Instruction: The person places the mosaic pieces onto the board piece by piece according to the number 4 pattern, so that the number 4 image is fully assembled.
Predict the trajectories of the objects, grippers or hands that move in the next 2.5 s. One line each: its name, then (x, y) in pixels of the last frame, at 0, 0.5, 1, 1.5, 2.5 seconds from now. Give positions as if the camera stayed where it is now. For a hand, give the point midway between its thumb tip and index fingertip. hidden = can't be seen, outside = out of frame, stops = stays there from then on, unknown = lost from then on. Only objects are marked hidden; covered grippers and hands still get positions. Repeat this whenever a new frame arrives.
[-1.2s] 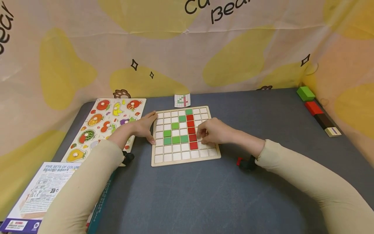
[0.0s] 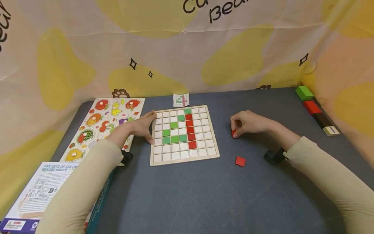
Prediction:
red square mosaic tile: (234, 134) (199, 147) (193, 153) stops
red square mosaic tile: (240, 161) (240, 161) (240, 161) (240, 161) (233, 151)
right hand: (231, 135) (197, 144) (192, 152) (208, 152) (234, 151)

